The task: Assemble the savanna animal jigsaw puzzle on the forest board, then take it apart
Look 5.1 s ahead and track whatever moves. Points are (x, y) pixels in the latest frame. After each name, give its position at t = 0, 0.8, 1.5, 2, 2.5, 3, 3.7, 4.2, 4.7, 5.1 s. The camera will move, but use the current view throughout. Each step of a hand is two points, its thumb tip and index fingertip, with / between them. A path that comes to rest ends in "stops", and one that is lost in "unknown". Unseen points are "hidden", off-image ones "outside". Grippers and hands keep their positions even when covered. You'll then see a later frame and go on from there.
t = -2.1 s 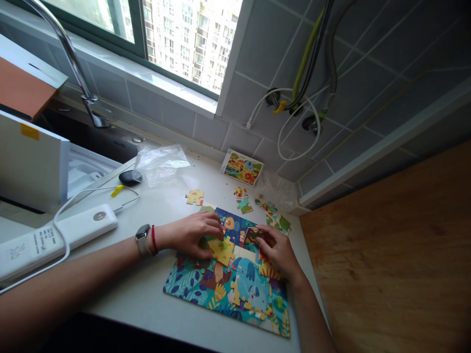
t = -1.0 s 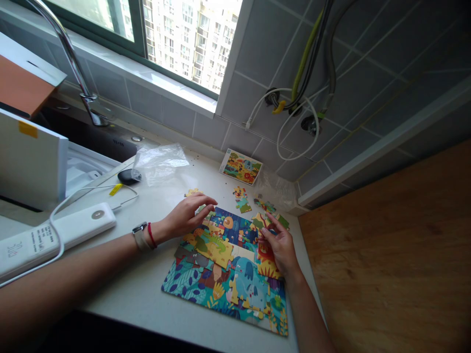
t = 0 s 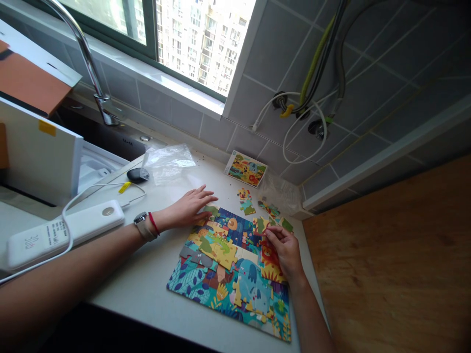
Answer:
dark green and yellow tree puzzle piece: (260, 227) (233, 219) (304, 268) (304, 292) hidden hidden hidden hidden (307, 296) (307, 296)
yellow-green crocodile puzzle section: (219, 249) (219, 249) (219, 249) (219, 249) (219, 249) (222, 250) (223, 251) (221, 266) (225, 283) (192, 310)
left hand: (210, 213)/(217, 200) (218, 218)/(226, 211) (220, 224)/(224, 228) (207, 242)/(212, 240) (204, 263)/(212, 251) (213, 259)/(226, 244) (212, 256)/(225, 244) (212, 274)/(227, 255) (215, 293)/(234, 268) (181, 321)/(207, 286)
right hand: (266, 231)/(267, 229) (235, 230)/(234, 225) (316, 263)/(309, 259) (324, 292)/(314, 284) (302, 301)/(298, 289) (297, 300)/(291, 290) (296, 301)/(290, 291) (294, 305)/(288, 296) (282, 313)/(276, 302) (280, 314)/(274, 303)

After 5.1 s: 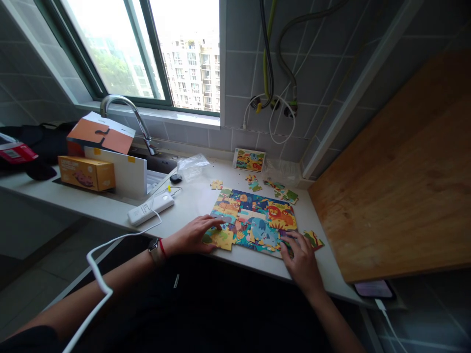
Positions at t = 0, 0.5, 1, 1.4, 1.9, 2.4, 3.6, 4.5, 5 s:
yellow-green crocodile puzzle section: (220, 238) (234, 234) (232, 233) (232, 234) (228, 231) (228, 232) (226, 232) (231, 232) (230, 233)
left hand: (215, 244)/(226, 224) (228, 241)/(240, 219) (221, 243)/(224, 217) (223, 244)/(225, 217) (224, 243)/(223, 221) stops
right hand: (283, 243)/(280, 240) (282, 243)/(280, 239) (282, 243)/(279, 239) (272, 252)/(267, 245) (241, 244)/(236, 235) (240, 242)/(236, 233) (231, 245)/(227, 230) (240, 242)/(240, 222) (240, 242)/(240, 226)

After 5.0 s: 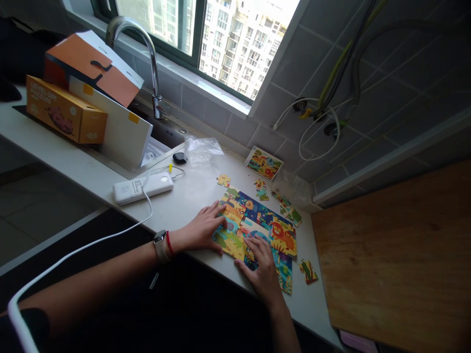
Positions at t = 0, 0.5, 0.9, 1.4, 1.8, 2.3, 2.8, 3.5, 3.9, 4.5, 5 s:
yellow-green crocodile puzzle section: (230, 243) (231, 244) (232, 245) (239, 253) (244, 256) (242, 253) (243, 252) (242, 251) (241, 254) (244, 252) (244, 255)
orange lion puzzle section: (283, 237) (283, 237) (283, 237) (283, 237) (283, 237) (283, 237) (283, 237) (288, 228) stops
left hand: (222, 255)/(223, 229) (222, 256)/(225, 229) (223, 256)/(226, 230) (229, 267)/(233, 238) (234, 264)/(238, 239) (237, 263)/(246, 251) (236, 261)/(244, 256) (235, 265)/(249, 246) (227, 259)/(238, 227) (225, 254)/(236, 245) (225, 259)/(236, 256)
right hand: (239, 257)/(243, 239) (239, 259)/(244, 243) (239, 259)/(244, 246) (250, 268)/(250, 256) (254, 271)/(254, 259) (245, 267)/(249, 248) (262, 267)/(258, 249) (264, 254)/(265, 237) (236, 267)/(234, 247) (243, 259)/(238, 249) (253, 269)/(249, 256)

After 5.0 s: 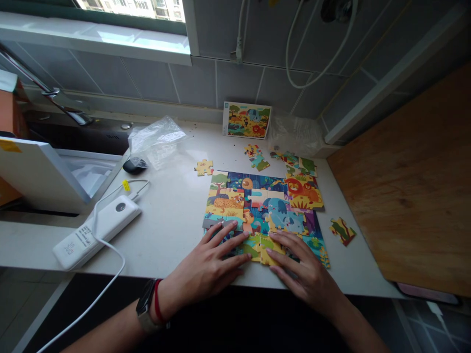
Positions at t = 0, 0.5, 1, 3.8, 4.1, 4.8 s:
right hand: (277, 264)/(266, 253) (282, 261)/(271, 251) (280, 260)/(272, 247) (304, 170)/(298, 167) (298, 174)/(294, 169) (300, 172)/(294, 170)

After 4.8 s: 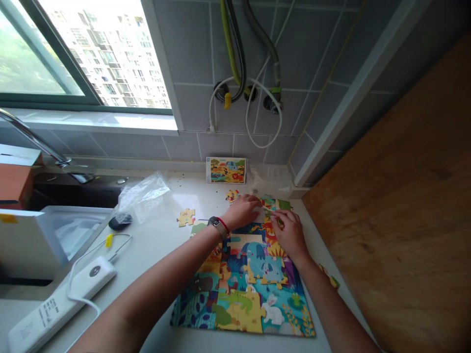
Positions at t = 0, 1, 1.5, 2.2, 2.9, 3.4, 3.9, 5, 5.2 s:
blue elephant puzzle section: (258, 260) (258, 260) (258, 260) (258, 260) (248, 249) stops
small yellow, teal and black puzzle piece: hidden (257, 196) (249, 195) (229, 267) (228, 278) (229, 279) (225, 278) stops
left hand: (255, 212)/(260, 207) (250, 200)/(257, 188) (243, 201)/(252, 192) (215, 280)/(230, 279) (219, 290)/(226, 287) (221, 293)/(226, 283) (222, 306)/(229, 261) (222, 295)/(223, 270) (222, 294)/(222, 270)
right hand: (274, 217)/(269, 214) (273, 218)/(269, 214) (272, 215)/(269, 220) (238, 274)/(246, 276) (237, 289)/(232, 264) (238, 291)/(231, 267) (232, 288)/(229, 269) (227, 279)/(227, 278) (227, 278)/(227, 278)

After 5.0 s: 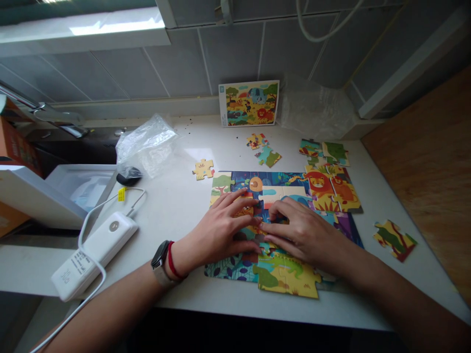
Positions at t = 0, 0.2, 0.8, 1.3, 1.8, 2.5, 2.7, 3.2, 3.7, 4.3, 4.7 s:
yellow-green crocodile puzzle section: (287, 276) (287, 276) (281, 277) (282, 271) (278, 268) (274, 268) stops
blue elephant puzzle section: (288, 204) (288, 204) (291, 214) stops
left hand: (261, 251)/(258, 225) (261, 250)/(257, 225) (259, 245)/(258, 223) (260, 245)/(256, 223) (260, 245)/(255, 225) (259, 245)/(256, 222) (257, 236)/(256, 222) (210, 179)/(229, 179) (207, 173)/(217, 174) (208, 181)/(220, 175) (209, 184)/(221, 175)
right hand: (266, 235)/(264, 233) (266, 235)/(264, 234) (281, 255)/(275, 248) (289, 286)/(276, 269) (287, 280)/(271, 267) (276, 280)/(262, 265) (275, 280)/(260, 261) (276, 281)/(259, 267) (275, 282)/(260, 268) (275, 281)/(261, 269) (273, 283)/(265, 262)

